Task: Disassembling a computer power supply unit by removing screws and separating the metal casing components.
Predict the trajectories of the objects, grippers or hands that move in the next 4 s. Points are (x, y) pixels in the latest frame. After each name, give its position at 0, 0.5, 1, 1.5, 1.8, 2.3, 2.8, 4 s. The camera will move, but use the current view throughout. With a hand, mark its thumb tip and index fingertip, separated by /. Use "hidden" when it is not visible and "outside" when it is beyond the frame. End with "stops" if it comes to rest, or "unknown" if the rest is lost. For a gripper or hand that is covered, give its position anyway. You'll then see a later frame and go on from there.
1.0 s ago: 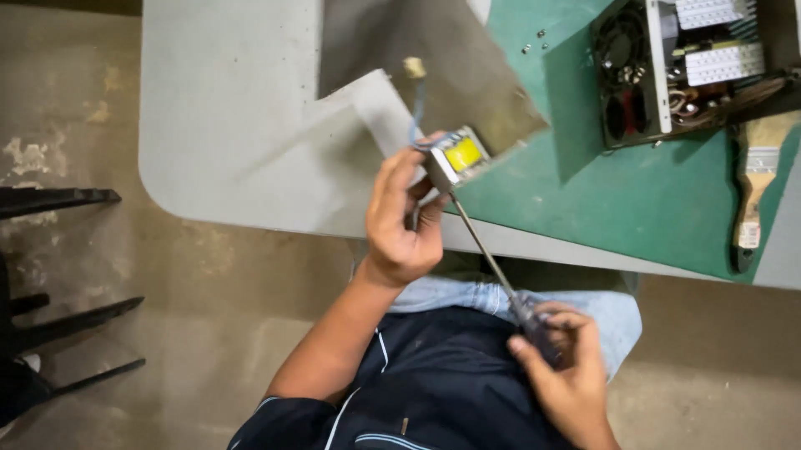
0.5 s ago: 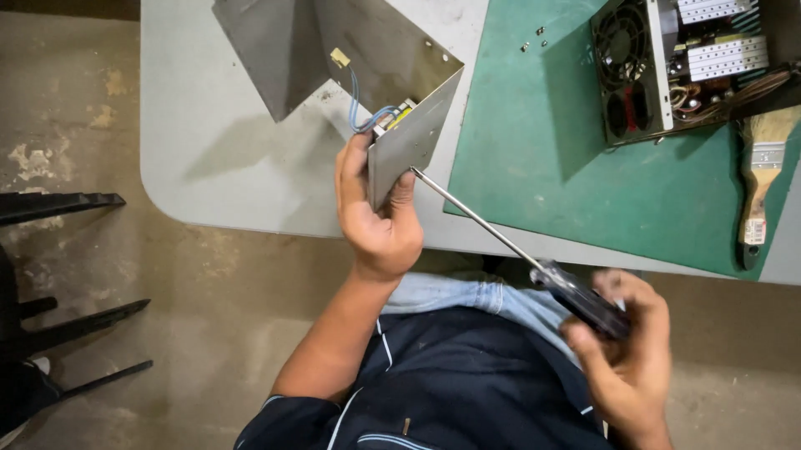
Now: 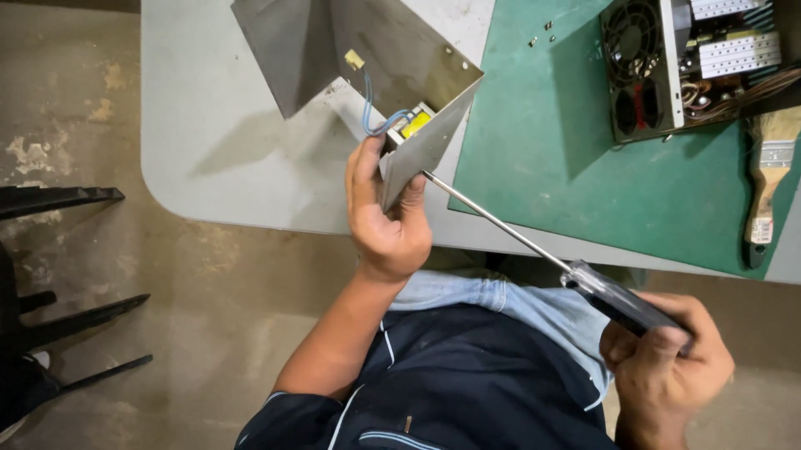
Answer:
gray metal casing cover with yellow transformer: (382, 81) (376, 81) (387, 83) (411, 84) (421, 82) (431, 81) (447, 82) (335, 136)
screwdriver with dark handle: (559, 265) (555, 260) (567, 266) (565, 274) (569, 275) (553, 284) (552, 287) (533, 151)
left hand: (415, 181)/(375, 138) (409, 179)/(372, 141) (417, 181)/(380, 141) (435, 182)/(401, 141) (442, 183)/(409, 143) (448, 182)/(423, 141) (458, 186)/(430, 145) (365, 206)/(338, 166)
right hand: (667, 329)/(631, 302) (602, 335)/(664, 270) (621, 312)/(647, 287) (652, 293)/(624, 326) (586, 309)/(619, 283) (601, 307)/(576, 304) (587, 317)/(574, 312) (562, 52)/(566, 39)

